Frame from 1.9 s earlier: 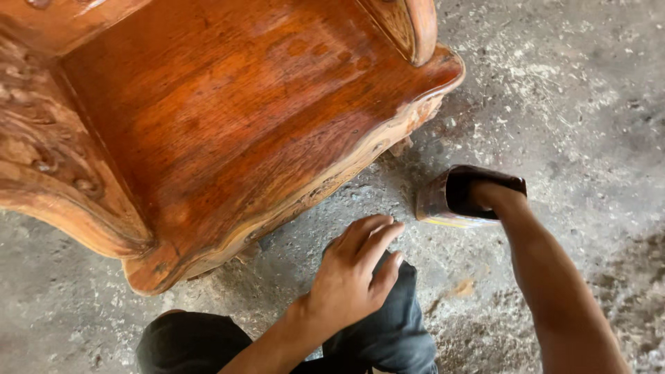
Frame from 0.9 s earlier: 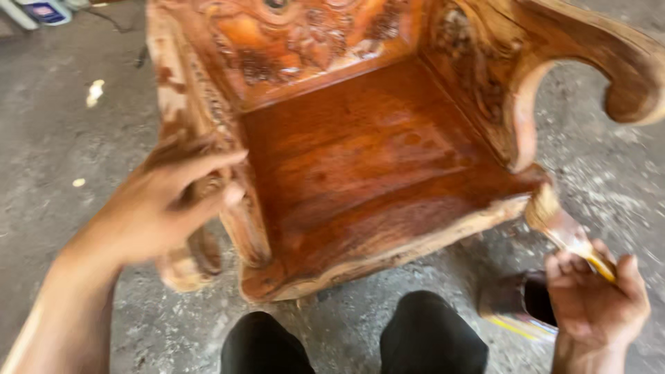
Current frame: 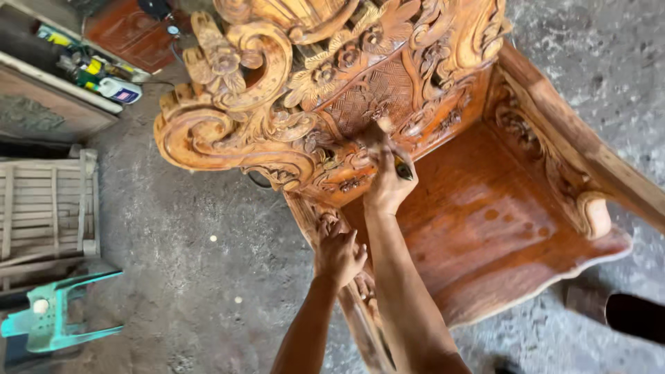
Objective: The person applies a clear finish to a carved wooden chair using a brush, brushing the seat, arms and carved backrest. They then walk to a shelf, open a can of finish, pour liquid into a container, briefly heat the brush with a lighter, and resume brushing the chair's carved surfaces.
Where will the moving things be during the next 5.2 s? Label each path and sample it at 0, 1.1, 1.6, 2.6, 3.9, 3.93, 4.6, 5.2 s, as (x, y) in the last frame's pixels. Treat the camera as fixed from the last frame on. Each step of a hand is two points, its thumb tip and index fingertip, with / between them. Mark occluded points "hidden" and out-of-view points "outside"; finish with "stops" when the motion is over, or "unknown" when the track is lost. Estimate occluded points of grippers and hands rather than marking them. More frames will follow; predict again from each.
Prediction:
paintbrush with light brown bristles: (389, 151) (422, 122) (414, 146) (380, 171) (360, 118) (352, 132) outside outside
cut-open rectangular metal can: (618, 312) (618, 312) (618, 312) (618, 312) (618, 312) (618, 312) (618, 312) (637, 327)
left hand: (364, 246)/(354, 231) (368, 250)/(361, 234) (369, 249)/(360, 234) (363, 248)/(359, 235) (367, 247)/(361, 237) (368, 247)/(361, 236) (363, 249)/(359, 238) (362, 307)/(357, 286)
right hand: (392, 157)/(394, 153) (419, 131)/(419, 131) (414, 134)/(416, 130) (371, 166)/(373, 161) (359, 134)/(359, 128) (351, 144)/(350, 138) outside (639, 334)/(627, 347)

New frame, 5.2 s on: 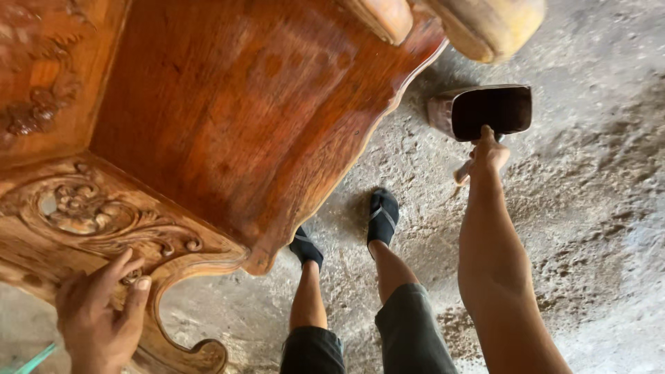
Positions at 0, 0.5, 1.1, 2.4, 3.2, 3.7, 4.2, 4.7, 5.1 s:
paintbrush with light brown bristles: (465, 171) (536, 208) outside outside outside outside outside outside outside
cut-open rectangular metal can: (481, 112) (504, 173) outside outside outside outside outside outside outside
left hand: (147, 276)/(128, 253) (161, 253)/(135, 232) outside outside outside outside outside outside outside
right hand: (485, 117)/(477, 136) (509, 189)/(509, 202) outside outside outside outside outside outside outside

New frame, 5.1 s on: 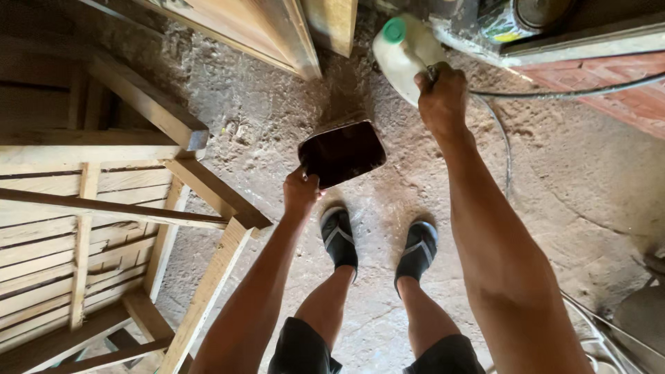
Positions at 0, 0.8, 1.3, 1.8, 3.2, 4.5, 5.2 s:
paintbrush with light brown bristles: (430, 75) (491, 259) (471, 287) (461, 256) (517, 183) (509, 176) (510, 177)
white plastic jug: (409, 58) (457, 236) (447, 248) (438, 222) (424, 183) (415, 179) (411, 170)
green screw cap: (394, 31) (414, 224) (397, 245) (380, 215) (313, 264) (313, 245) (317, 235)
left hand: (317, 173)/(320, 169) (403, 241)/(433, 212) (415, 236)/(392, 231) (398, 221)/(395, 200) (361, 252)/(341, 227) (355, 239)/(337, 213) (361, 223)/(341, 212)
right hand: (416, 68)/(428, 70) (474, 251)/(468, 234) (457, 274)/(447, 257) (444, 246)/(435, 230) (418, 158)/(419, 147) (409, 156)/(408, 143) (415, 156)/(411, 144)

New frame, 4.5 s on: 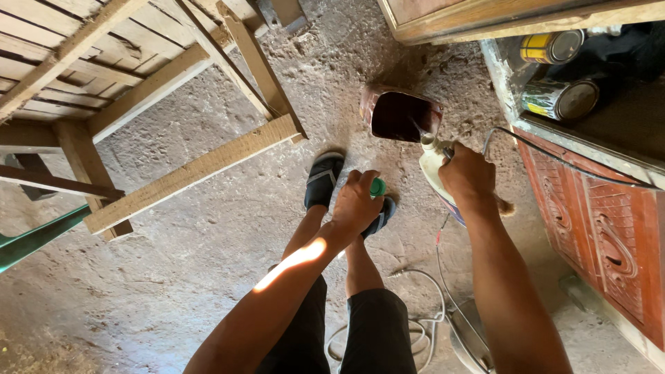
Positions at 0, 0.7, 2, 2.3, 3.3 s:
paintbrush with light brown bristles: (501, 206) (498, 206) (466, 245) (471, 245) (499, 124)
white plastic jug: (441, 177) (437, 169) (455, 224) (458, 219) (483, 94)
green screw cap: (376, 187) (381, 182) hidden (452, 196) (503, 71)
left hand: (380, 196)/(378, 171) (393, 188)/(379, 172) (452, 208)/(450, 197) (446, 211)/(447, 185) (386, 219)/(385, 196)
right hand: (447, 160)/(447, 150) (447, 162)/(446, 151) (459, 236)/(464, 227) (463, 234)/(465, 225) (490, 107)/(493, 101)

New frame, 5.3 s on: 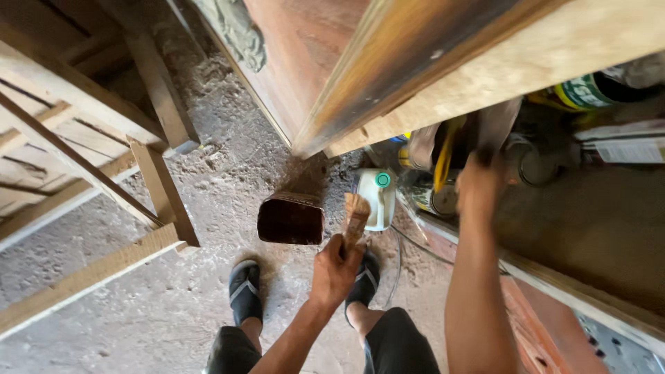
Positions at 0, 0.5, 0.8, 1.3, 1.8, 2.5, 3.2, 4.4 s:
paintbrush with light brown bristles: (353, 223) (347, 208) (343, 207) (354, 198) (355, 188) (346, 186) (297, 263) (201, 281)
round container with yellow brush: (473, 140) (395, 215) (391, 217) (400, 210) (399, 203) (391, 199) (356, 271) (234, 277)
yellow and green Boysen can: hidden hidden hidden hidden hidden hidden (504, 151) (337, 287)
left hand: (357, 247)/(346, 253) (368, 238)/(351, 229) (358, 242)/(345, 233) (367, 230)/(355, 223) (368, 219)/(356, 209) (360, 216)/(347, 207) (311, 302)/(301, 289) (214, 285)/(198, 280)
right hand: (474, 152)/(474, 155) (434, 207)/(441, 220) (508, 4)/(522, 17) outside/(547, 4) (445, 28)/(453, 34) outside (546, 138)/(564, 149) (331, 294)/(338, 302)

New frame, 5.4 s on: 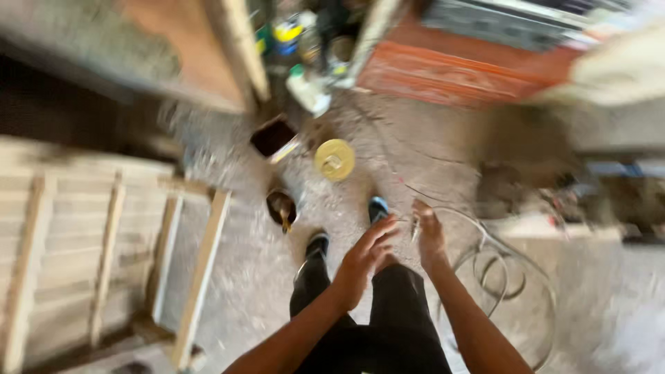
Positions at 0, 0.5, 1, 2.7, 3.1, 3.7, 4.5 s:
left hand: (390, 255)/(390, 223) outside outside outside outside outside outside
right hand: (423, 212)/(410, 201) outside outside unknown

